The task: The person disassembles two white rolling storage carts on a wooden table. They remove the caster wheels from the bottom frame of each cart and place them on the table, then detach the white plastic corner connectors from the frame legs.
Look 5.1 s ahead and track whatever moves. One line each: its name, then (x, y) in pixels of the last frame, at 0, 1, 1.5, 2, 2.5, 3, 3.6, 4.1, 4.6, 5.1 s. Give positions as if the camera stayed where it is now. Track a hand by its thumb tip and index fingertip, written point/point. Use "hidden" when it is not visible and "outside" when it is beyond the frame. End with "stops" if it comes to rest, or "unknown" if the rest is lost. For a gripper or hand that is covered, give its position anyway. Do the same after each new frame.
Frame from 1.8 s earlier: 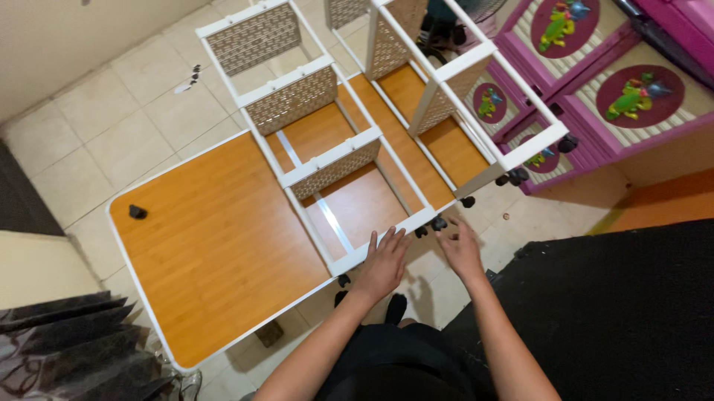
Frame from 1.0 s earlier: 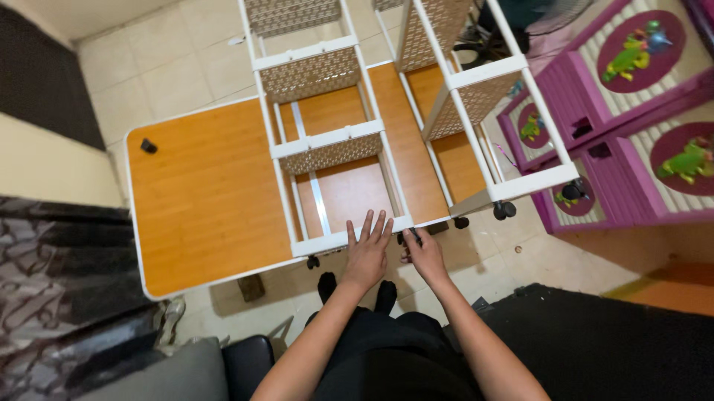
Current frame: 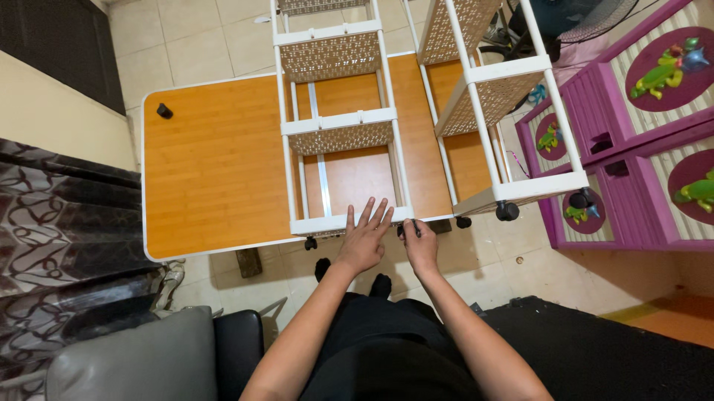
black caster wheel: (415, 228) (415, 229) (408, 230) (356, 240) (243, 234) (164, 220) (149, 190) (140, 156) (140, 136) (148, 131)
left hand: (377, 249)/(391, 208) (379, 250)/(392, 208) (382, 248)/(392, 214) (357, 252)/(353, 231) (239, 245)/(232, 229) (161, 229)/(155, 214) (148, 197)/(139, 188) (138, 163)/(131, 156) (141, 144)/(138, 137) (148, 139)/(147, 130)
right hand: (407, 221)/(402, 232) (410, 222)/(403, 230) (402, 228)/(399, 232) (358, 236)/(361, 223) (259, 233)/(258, 218) (176, 227)/(175, 206) (161, 194)/(158, 182) (154, 161)/(155, 154) (149, 143)/(150, 136) (153, 137)/(158, 131)

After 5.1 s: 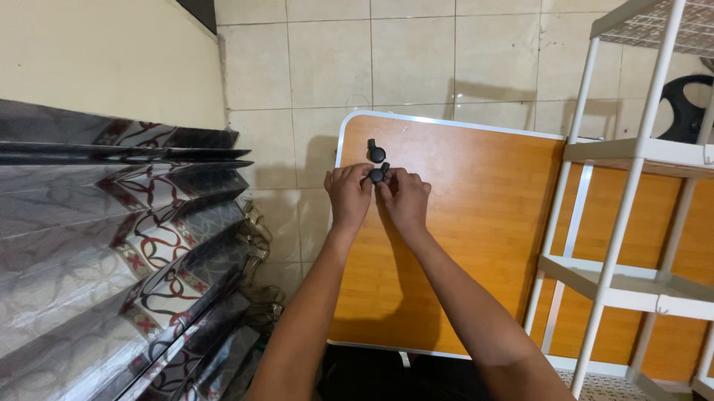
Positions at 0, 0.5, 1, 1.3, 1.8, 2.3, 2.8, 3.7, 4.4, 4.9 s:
white three-tier storage cart: (641, 217) (641, 217) (641, 217) (641, 217) (641, 217) (641, 217) (662, 206) (672, 219) (702, 239) outside
black caster wheel: (511, 336) (511, 336) (511, 336) (511, 336) (511, 336) (511, 336) (511, 336) (544, 385) outside outside
black caster wheel: (611, 343) (611, 343) (611, 343) (611, 343) (611, 343) (611, 343) (611, 343) (570, 372) hidden hidden
left hand: (367, 181)/(370, 168) (363, 185)/(361, 166) (403, 297)/(411, 279) (462, 357)/(469, 341) outside/(531, 390) outside/(545, 375) (535, 390)/(539, 359) outside outside outside
right hand: (380, 184)/(389, 177) (381, 186)/(391, 175) (446, 299)/(453, 291) (520, 387)/(527, 379) outside outside outside outside outside outside

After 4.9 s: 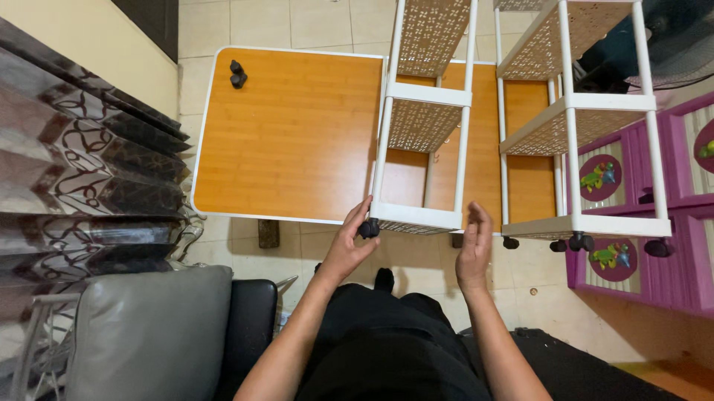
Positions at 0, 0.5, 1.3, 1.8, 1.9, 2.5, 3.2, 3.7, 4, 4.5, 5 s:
black caster wheel: (368, 228) (369, 226) (361, 230) (360, 232) (359, 233) (351, 236) (337, 236) (298, 222) (262, 209) (213, 164) (199, 113)
left hand: (377, 241)/(371, 196) (355, 236)/(367, 202) (331, 222)/(360, 200) (327, 228)/(357, 204) (327, 229)/(357, 205) (334, 237)/(358, 207) (329, 249)/(342, 219) (298, 236)/(300, 214) (272, 223)/(265, 201) (218, 176)/(216, 163) (203, 127)/(203, 114)
right hand: (469, 225)/(472, 205) (406, 234)/(407, 228) (352, 222)/(355, 233) (357, 222)/(357, 232) (356, 223)/(355, 233) (356, 228)/(350, 233) (345, 237)/(342, 234) (314, 224)/(313, 207) (279, 217)/(272, 202) (230, 174)/(225, 159) (217, 129)/(211, 114)

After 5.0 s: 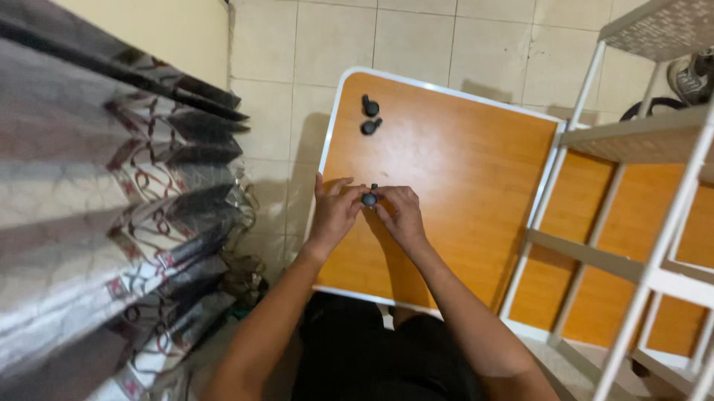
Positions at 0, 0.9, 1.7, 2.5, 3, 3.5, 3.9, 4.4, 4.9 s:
white three-tier storage cart: (630, 206) (630, 206) (630, 206) (630, 206) (629, 236) (635, 217) (613, 212) (589, 218) (590, 228)
black caster wheel: (369, 198) (368, 153) (373, 156) stops
black caster wheel: (500, 335) (500, 335) (500, 335) (500, 335) (500, 335) (502, 336) (467, 315) (425, 289) (429, 293)
left hand: (361, 203)/(367, 191) (360, 161)/(367, 149) (341, 237)/(347, 218) (444, 340)/(459, 327) (533, 384)/(547, 359) (529, 351)/(536, 333) (537, 372)/(545, 352) (542, 378)/(553, 364) (537, 374)/(551, 357)
right hand: (378, 208)/(376, 193) (373, 167)/(377, 152) (392, 237)/(392, 223) (491, 365)/(492, 357) outside outside outside (584, 384)/(595, 369) (581, 375)/(592, 360)

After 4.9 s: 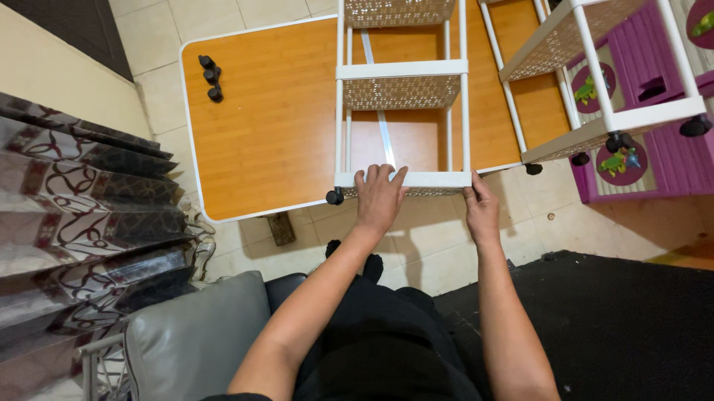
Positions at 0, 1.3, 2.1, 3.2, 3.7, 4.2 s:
white three-tier storage cart: (402, 61) (387, 40) stops
black caster wheel: (335, 196) (344, 193) (353, 202) (356, 204) (357, 204) (349, 200)
left hand: (406, 189)/(405, 167) (319, 181)/(336, 165) (325, 185)/(344, 175) (336, 193)/(350, 180) (334, 193)/(352, 178) (334, 195)/(353, 172)
right hand: (466, 186)/(470, 169) (340, 198)/(351, 194) (340, 191)/(344, 202) (347, 193)/(348, 200) stops

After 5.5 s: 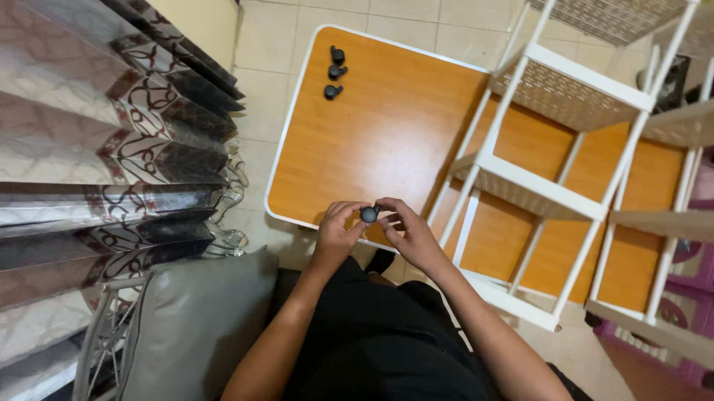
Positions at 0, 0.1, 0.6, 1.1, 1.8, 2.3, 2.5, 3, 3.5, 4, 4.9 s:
white three-tier storage cart: (552, 139) (552, 139) (552, 139) (552, 139) (552, 139) (552, 139) (552, 139) (552, 139) (552, 139) (536, 93) (509, 67)
black caster wheel: (369, 214) (354, 194) (302, 97) (303, 62) (309, 61) (315, 48) stops
left hand: (368, 222)/(367, 205) (356, 209)/(355, 190) (311, 134)/(312, 123) (312, 108)/(314, 100) (317, 106)/(319, 96) (309, 126)/(308, 109) (315, 139)/(315, 122) (384, 180)/(386, 161) (402, 206)/(412, 184) (404, 205)/(409, 199) (415, 175)/(419, 161)
right hand: (384, 226)/(379, 205) (367, 214)/(364, 192) (322, 141)/(324, 123) (319, 110)/(320, 90) (323, 108)/(327, 89) (331, 115)/(339, 97) (345, 138)/(353, 121) (426, 199)/(429, 182) (440, 198)/(445, 186) (428, 164)/(458, 143) (478, 194)/(511, 163)

